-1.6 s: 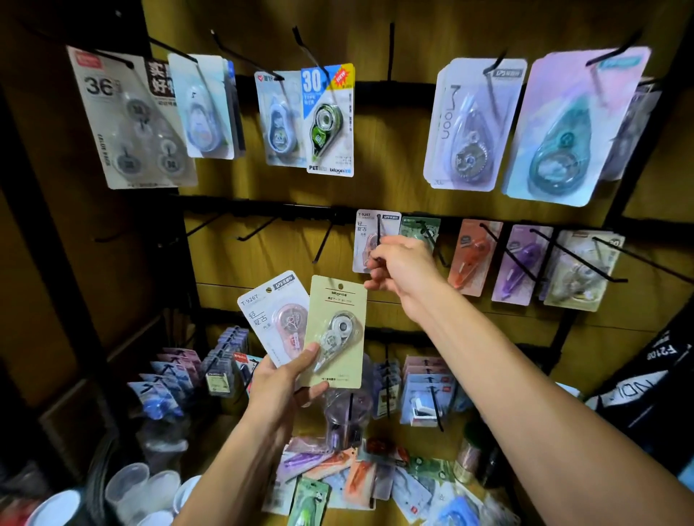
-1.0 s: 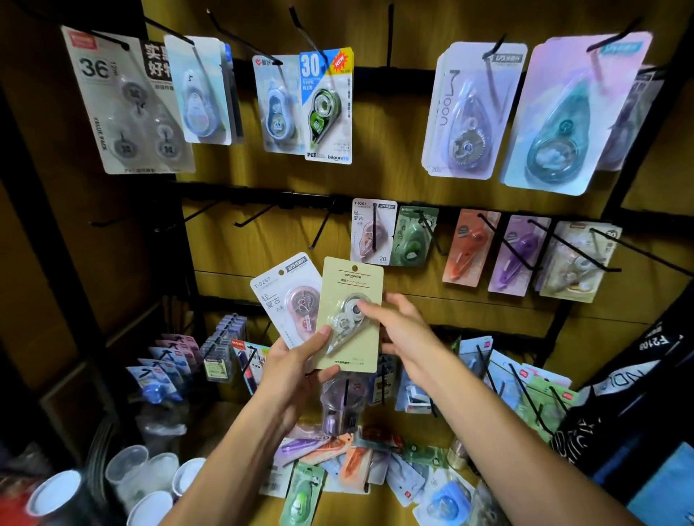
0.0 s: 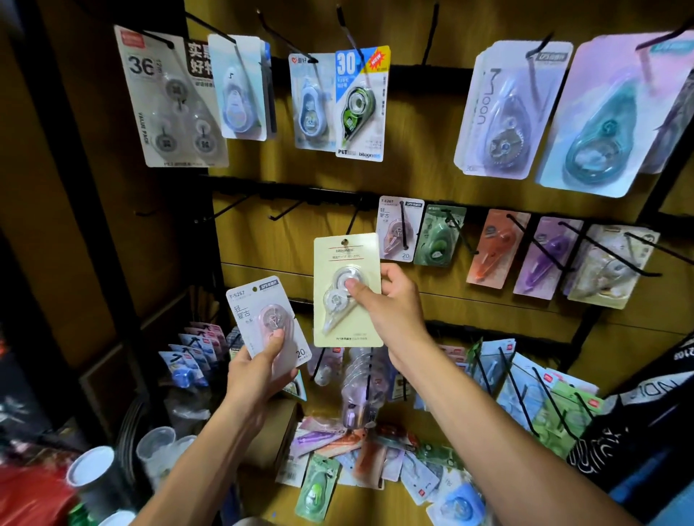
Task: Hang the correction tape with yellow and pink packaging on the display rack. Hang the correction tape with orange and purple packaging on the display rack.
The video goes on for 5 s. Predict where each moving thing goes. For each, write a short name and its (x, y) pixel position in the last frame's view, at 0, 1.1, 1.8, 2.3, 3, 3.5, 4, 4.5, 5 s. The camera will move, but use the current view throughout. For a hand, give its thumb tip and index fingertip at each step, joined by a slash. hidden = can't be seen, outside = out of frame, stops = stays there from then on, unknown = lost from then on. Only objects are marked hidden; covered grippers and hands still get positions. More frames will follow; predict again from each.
yellow correction tape pack: (347, 291) (358, 229) stops
pink correction tape on white card: (269, 326) (291, 297) (401, 322) (420, 300) (406, 271) (399, 233) stops
left hand: (283, 330)/(280, 327) (300, 310)/(300, 307) (373, 353)/(380, 333) (359, 359)/(344, 333) (355, 352)/(343, 329) (341, 343)/(334, 323) (367, 415)/(362, 397) outside/(406, 504) (378, 463)/(361, 462)
right hand: (347, 281)/(358, 274) (361, 254)/(372, 256) (398, 324)/(402, 304) (414, 291)/(414, 277) (401, 260)/(407, 265) (396, 230)/(409, 243) (449, 356)/(452, 353) (476, 523)/outside (430, 484)/(438, 479)

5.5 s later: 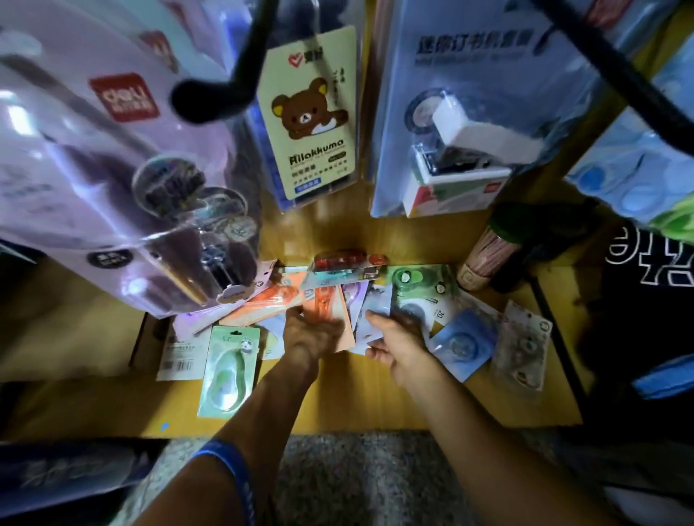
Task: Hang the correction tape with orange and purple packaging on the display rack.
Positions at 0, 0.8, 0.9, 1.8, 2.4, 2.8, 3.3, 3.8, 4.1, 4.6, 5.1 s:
orange correction tape pack: (329, 313) (419, 430) (440, 460) hidden hidden hidden hidden hidden hidden hidden hidden
purple correction tape pack: (355, 300) (449, 357) (478, 386) hidden hidden hidden hidden hidden hidden hidden hidden
small white correction tape pack with red logo: (374, 314) (490, 447) (552, 494) hidden hidden hidden hidden hidden hidden hidden hidden
left hand: (334, 330)/(324, 315) (420, 435)/(419, 421) (442, 470)/(441, 453) unknown
right hand: (364, 315)/(367, 318) (439, 449)/(443, 426) (471, 481)/(467, 448) unknown

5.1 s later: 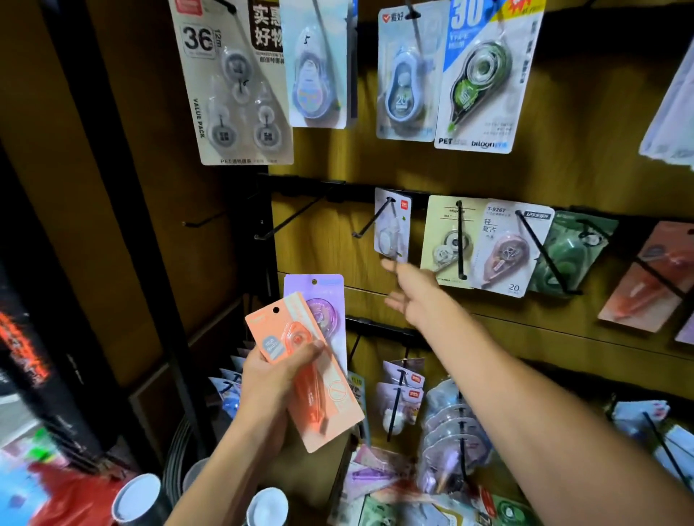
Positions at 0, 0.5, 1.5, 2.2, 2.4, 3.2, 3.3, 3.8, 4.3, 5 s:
orange correction tape pack: (305, 371) (315, 432) (489, 459) (636, 454) (591, 450) (402, 405) (408, 402) (418, 394) (436, 390) (496, 406)
purple correction tape pack: (320, 317) (361, 373) (593, 423) outside outside (512, 435) (509, 434) (546, 420) (612, 413) outside
left hand: (320, 345)/(310, 335) (332, 400)/(323, 378) (534, 470)/(495, 400) (692, 467)/(660, 421) (605, 473)/(597, 408) (407, 428)/(419, 389) (411, 425)/(422, 384) (421, 404)/(424, 369) (435, 397)/(443, 371) (493, 416)/(494, 384)
right hand: (378, 263)/(394, 270) (367, 386)/(362, 380) (608, 470)/(589, 416) outside outside (520, 478)/(506, 443) (519, 475)/(505, 437) (555, 464)/(547, 434) (626, 466)/(613, 432) outside

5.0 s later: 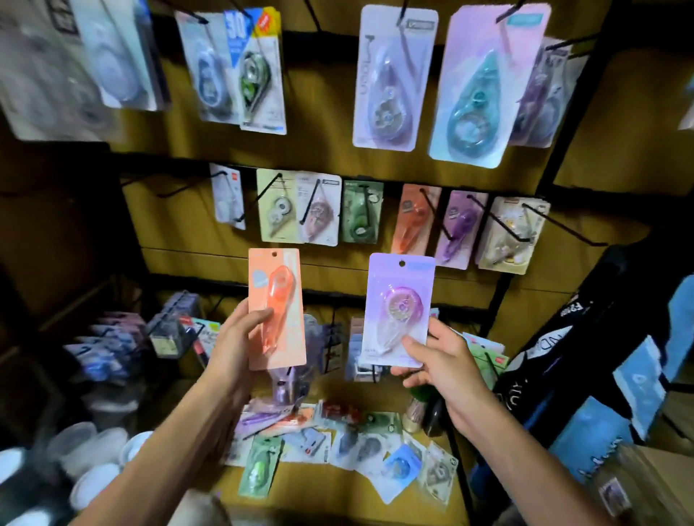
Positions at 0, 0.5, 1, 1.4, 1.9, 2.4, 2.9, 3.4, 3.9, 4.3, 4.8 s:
orange correction tape pack: (276, 308) (108, 326) (34, 339) (37, 342) (40, 327) (100, 294) (141, 306) (362, 310) (462, 306) (460, 303) (426, 247)
purple correction tape pack: (397, 310) (169, 276) (87, 245) (78, 252) (124, 236) (187, 197) (181, 195) stops
left hand: (271, 313)/(278, 295) (90, 331)/(97, 309) (18, 346)/(25, 323) (20, 350)/(28, 325) (26, 330)/(34, 310) (90, 296)/(93, 284) (138, 316)/(140, 303) (285, 315)/(287, 309) (350, 366)/(334, 329) (351, 369)/(336, 330) (349, 356)/(334, 322)
right hand: (405, 339)/(400, 320) (177, 304)/(165, 294) (107, 271)/(91, 263) (93, 277)/(80, 269) (136, 259)/(135, 255) (188, 218)/(200, 214) (167, 287)/(160, 288) (383, 312)/(374, 309) (481, 303)/(470, 298) (477, 298)/(467, 293) (436, 244)/(434, 245)

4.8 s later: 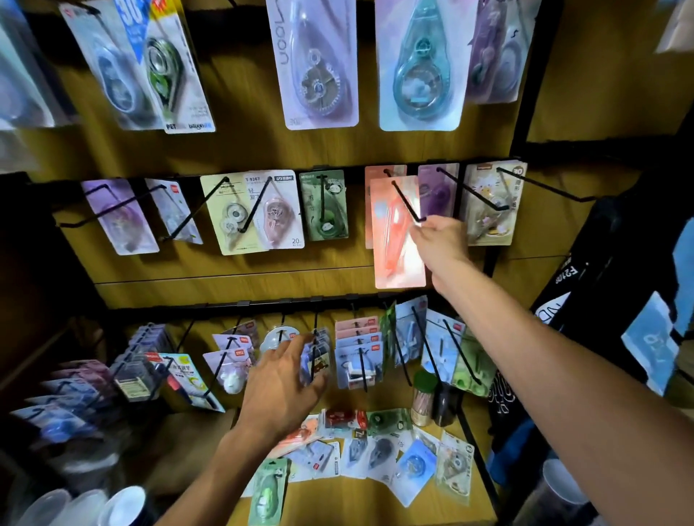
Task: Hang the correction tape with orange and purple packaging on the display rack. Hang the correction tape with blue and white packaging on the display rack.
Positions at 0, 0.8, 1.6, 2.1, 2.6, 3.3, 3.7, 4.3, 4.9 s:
orange correction tape pack: (397, 232) (383, 211) stops
cream cartoon correction tape pack: (454, 464) hidden (447, 449) (409, 477) (405, 502) (411, 514) (397, 513) (393, 510) (377, 523)
blue correction tape pack: (413, 471) (413, 471) (413, 471) (398, 512) (419, 477) (400, 487) (395, 485) (380, 476) (342, 468)
grey-blue correction tape on white card: (381, 454) (381, 454) (381, 454) (381, 454) (381, 454) (380, 500) (380, 488) (365, 468) (311, 474)
grey-blue correction tape on white card: (356, 452) (356, 452) (356, 452) (360, 451) (356, 454) (360, 498) (356, 498) (348, 484) hidden
left hand: (329, 369)/(308, 332) (311, 508)/(305, 478) (360, 465)/(353, 455) (377, 482)/(365, 475) (379, 486)/(376, 473) outside/(368, 525) (372, 515)/(352, 506) (366, 516)/(351, 491) (348, 518)/(340, 469)
right hand: (407, 228)/(405, 229) (429, 435)/(430, 416) (428, 456)/(451, 454) (397, 471)/(421, 472) (393, 501)/(423, 506) (405, 518)/(413, 515) (388, 520)/(395, 513) (386, 520)/(387, 501) (372, 525)/(366, 483)

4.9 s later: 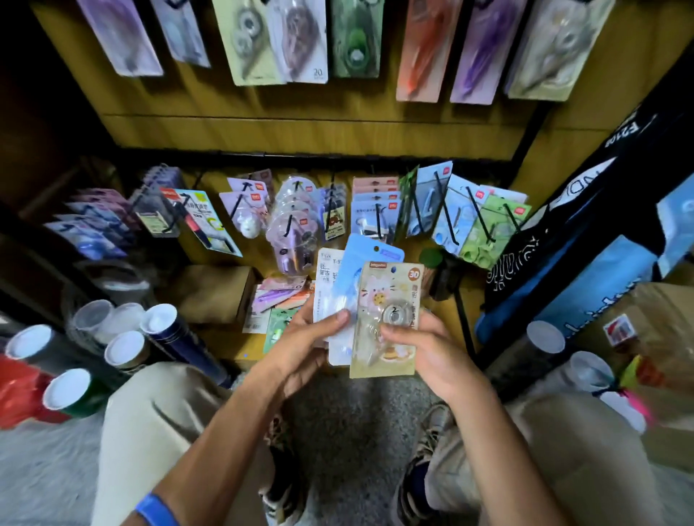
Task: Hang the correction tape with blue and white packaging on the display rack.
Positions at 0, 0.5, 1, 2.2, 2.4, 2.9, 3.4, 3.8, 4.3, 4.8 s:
cream cartoon correction tape pack: (386, 320) (422, 246) (496, 167) (654, 57) (611, 43) (567, 34) (573, 32) stops
blue correction tape pack: (356, 287) (353, 237) (401, 167) (452, 152) (443, 149) (428, 142) (422, 158) (359, 153) (365, 149) (323, 143)
grey-blue correction tape on white card: (327, 287) (377, 264) (432, 239) (491, 176) (479, 173) (467, 152) (474, 173) (496, 149) (479, 163) (372, 149)
grey-blue correction tape on white card: hidden hidden hidden hidden hidden hidden hidden (392, 147) (338, 140) (286, 133)
left hand: (358, 322)/(352, 294) (383, 277)/(364, 241) (439, 211)/(426, 177) (477, 190)/(453, 146) (466, 186)/(443, 145) (458, 172)/(428, 143) (447, 190)/(430, 159) (396, 153)/(367, 135) (366, 155)/(365, 138) (315, 157)/(302, 137)
right hand: (378, 331)/(375, 304) (414, 240)/(420, 231) (500, 182)/(495, 166) (658, 62)/(656, 63) (614, 47)/(617, 49) (559, 53)/(568, 79) (485, 177)/(477, 180) (517, 162)/(508, 165) (497, 174)/(490, 181) (386, 164)/(377, 168)

